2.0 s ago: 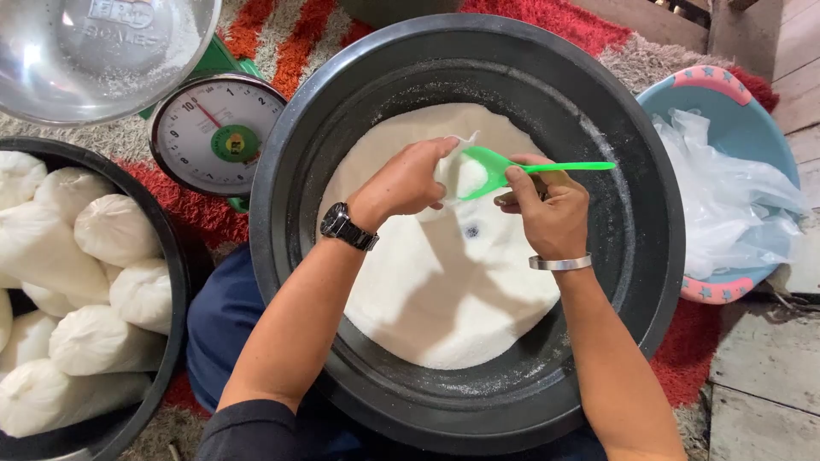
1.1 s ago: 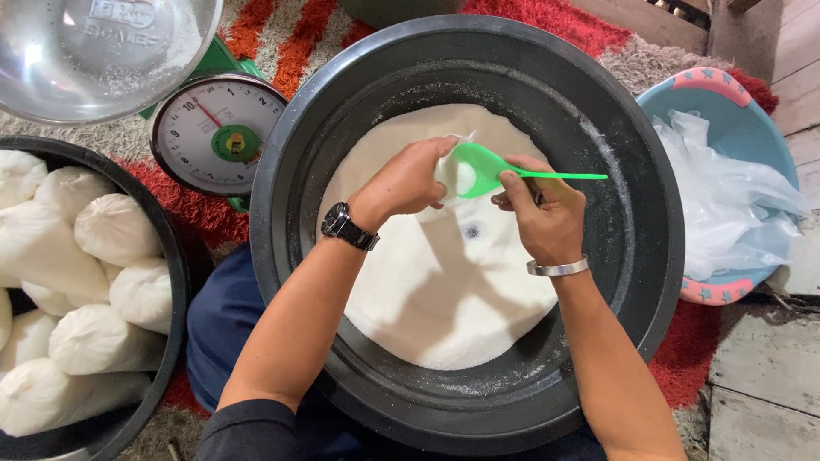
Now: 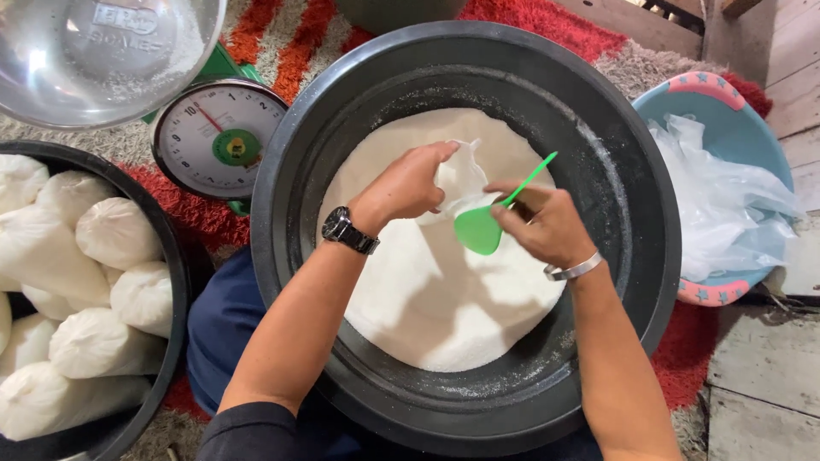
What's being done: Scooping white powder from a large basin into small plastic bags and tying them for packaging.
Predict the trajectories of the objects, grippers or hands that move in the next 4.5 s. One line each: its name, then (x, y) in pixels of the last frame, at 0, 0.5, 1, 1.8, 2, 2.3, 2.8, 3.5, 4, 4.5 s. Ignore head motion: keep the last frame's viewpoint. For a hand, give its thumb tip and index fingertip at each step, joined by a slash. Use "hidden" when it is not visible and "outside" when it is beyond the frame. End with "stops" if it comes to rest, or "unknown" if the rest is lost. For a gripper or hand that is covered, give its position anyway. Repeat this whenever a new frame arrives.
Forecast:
green plastic scoop: (495, 215) (496, 215) (467, 246) (531, 169) (515, 170) (515, 172) (517, 172) (519, 170) (540, 162) (498, 209)
small plastic bag of white powder: (456, 182) (457, 184) (457, 182) (449, 185) (446, 184) (448, 184) (450, 184) (450, 184) (455, 182) (483, 196)
left hand: (434, 194)/(456, 148) (435, 196)/(457, 142) (434, 196)/(456, 139) (432, 197)/(457, 145) (434, 202)/(464, 150) (433, 199)/(466, 155) (433, 196)/(462, 154) (433, 197)/(461, 155) (433, 194)/(457, 153) (456, 198)/(494, 178)
right hand: (501, 214)/(491, 189) (501, 211)/(498, 206) (464, 235)/(463, 236) (551, 163)/(541, 159) (530, 168)/(523, 163) (527, 167)/(522, 163) (527, 167)/(522, 162) (529, 167)/(528, 161) (543, 165)/(549, 146) (493, 188)/(501, 196)

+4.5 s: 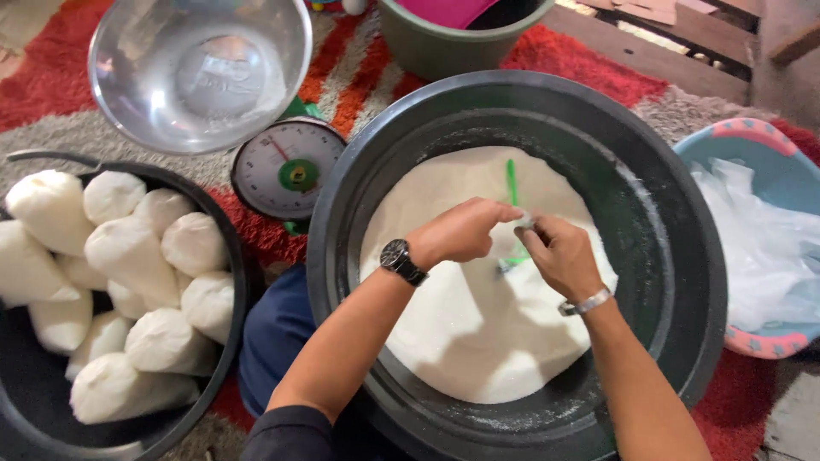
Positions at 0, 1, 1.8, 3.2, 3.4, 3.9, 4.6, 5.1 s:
small plastic bag of white powder: (509, 238) (521, 237) (562, 244) (641, 168) (568, 83) (230, 101) stops
left hand: (483, 239)/(519, 222) (517, 224)/(518, 223) (581, 249)/(562, 186) (558, 359)/(552, 355) (558, 356)/(552, 347) unknown
right hand: (518, 231)/(526, 239) (546, 222)/(548, 226) (571, 218)/(543, 231) (697, 196)/(689, 197) (647, 55)/(632, 56) (286, 13)/(265, 27) (269, 24)/outside (273, 16)/(313, 30)

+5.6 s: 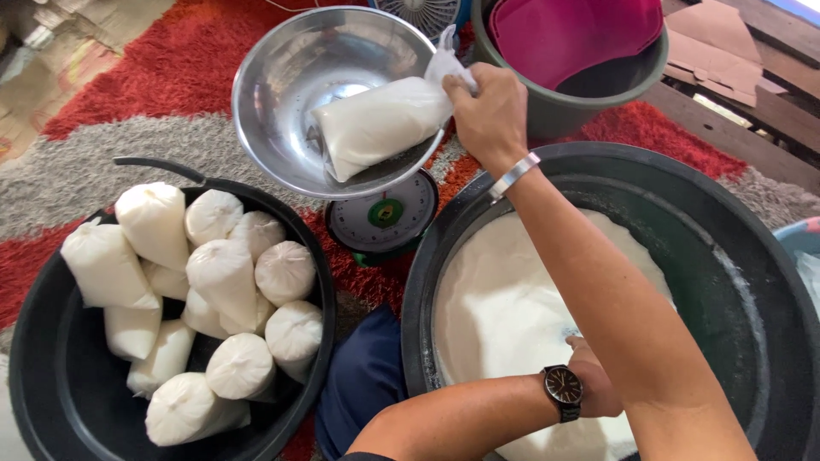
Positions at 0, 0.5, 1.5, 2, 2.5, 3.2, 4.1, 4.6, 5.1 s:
small plastic bag of white powder: (383, 123) (428, 75) (656, 296) (634, 306) (568, 315) (581, 316) (582, 320) (589, 324) (574, 315)
left hand: outside/(611, 453) (597, 382)/(594, 368) (537, 338)/(501, 289) (536, 278)/(524, 280) (559, 291)/(563, 288) (558, 300)/(562, 298) (580, 310)/(591, 276) (563, 314)/(600, 290) (555, 298)/(554, 295)
right hand: (448, 77)/(457, 95) (451, 26)/(447, 25) (698, 287)/(700, 288) (656, 300)/(661, 294) (587, 312)/(588, 306) (627, 310)/(634, 313) (609, 306)/(599, 313) (607, 305)/(602, 323) (601, 302)/(597, 315)

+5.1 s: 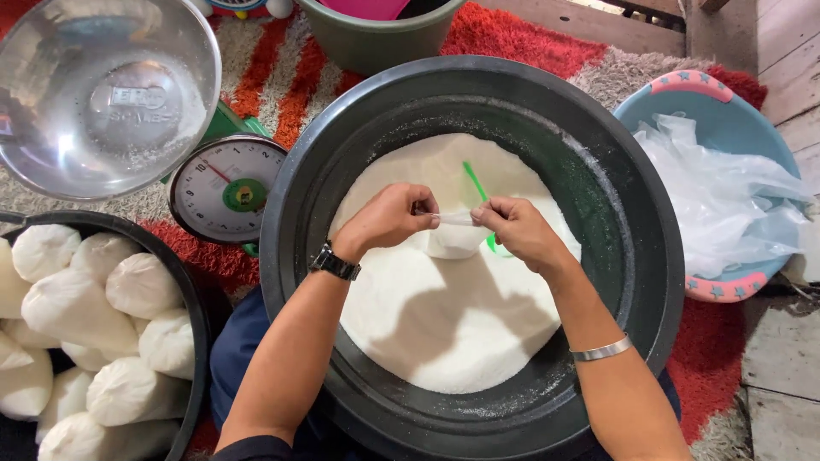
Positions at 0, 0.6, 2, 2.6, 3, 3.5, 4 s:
left hand: (431, 223)/(431, 221) (447, 221)/(447, 223) (457, 231)/(462, 213) (451, 231)/(468, 208) (440, 233)/(456, 218) (444, 231)/(452, 231) (438, 235)/(447, 232)
right hand: (477, 213)/(477, 227) (477, 211)/(476, 225) (474, 233)/(472, 233) (472, 230)/(468, 234) (469, 229)/(466, 237) (469, 230)/(463, 238) (465, 238)/(462, 234)

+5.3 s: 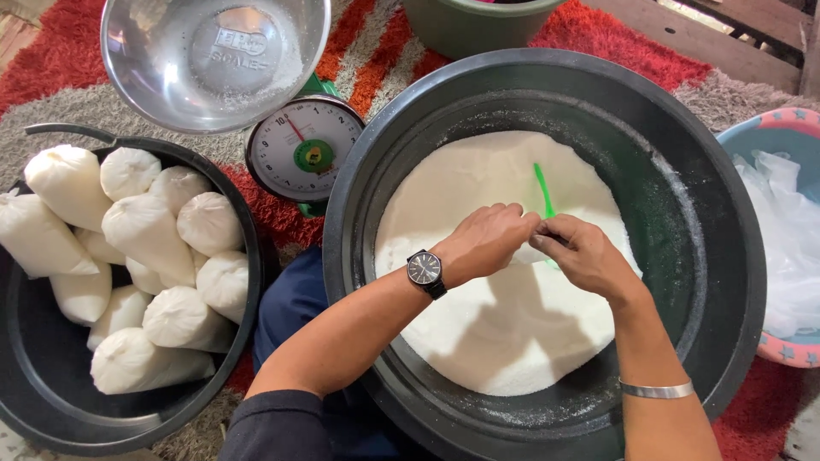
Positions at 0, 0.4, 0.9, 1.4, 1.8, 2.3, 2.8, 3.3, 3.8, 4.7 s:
small plastic bag of white powder: (529, 248) (531, 252) (529, 252) (529, 256) (531, 260) (533, 260) (529, 266) (532, 262) (531, 261) (528, 256)
left hand: (511, 241)/(523, 236) (508, 241)/(520, 240) (505, 242)/(516, 241) (507, 250)/(513, 243) (511, 251)/(520, 235) (512, 250)/(520, 248) (508, 254)/(514, 254) (511, 248)/(519, 246) (514, 249)/(516, 253) (508, 244)/(510, 249)
right hand: (538, 245)/(535, 247) (539, 243)/(533, 243) (538, 244)/(534, 248) (532, 252)/(527, 251) (534, 250)/(530, 257) (538, 253)/(537, 264) (534, 261)/(530, 254) (539, 256)/(539, 263) (535, 258)/(531, 250) (538, 253)/(532, 246)

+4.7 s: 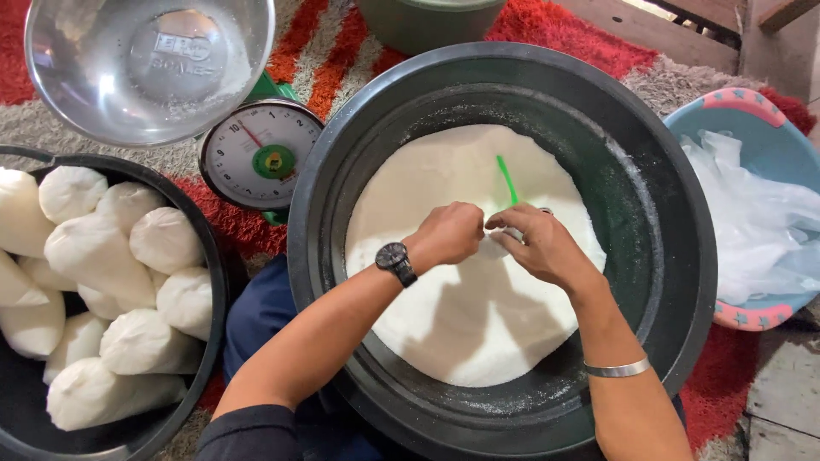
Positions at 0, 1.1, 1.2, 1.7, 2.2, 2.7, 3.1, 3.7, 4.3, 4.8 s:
small plastic bag of white powder: (491, 245) (491, 245) (491, 245) (486, 238) (479, 242) stops
left hand: (472, 234)/(473, 238) (476, 238)/(473, 245) (475, 235)/(470, 244) (476, 231)/(474, 221) (481, 225)/(471, 224) (463, 243)/(462, 239) (472, 224)/(471, 236) (469, 227)/(474, 225) (476, 223)/(475, 226) (471, 224)/(473, 219)
right hand: (499, 241)/(493, 235) (501, 247)/(501, 241) (501, 246)/(505, 246) (503, 230)/(506, 249) (493, 216)/(488, 220) (488, 218)/(482, 220) (484, 225)/(471, 223) (489, 228)/(480, 229) (494, 219)/(494, 217) (484, 225)/(477, 225)

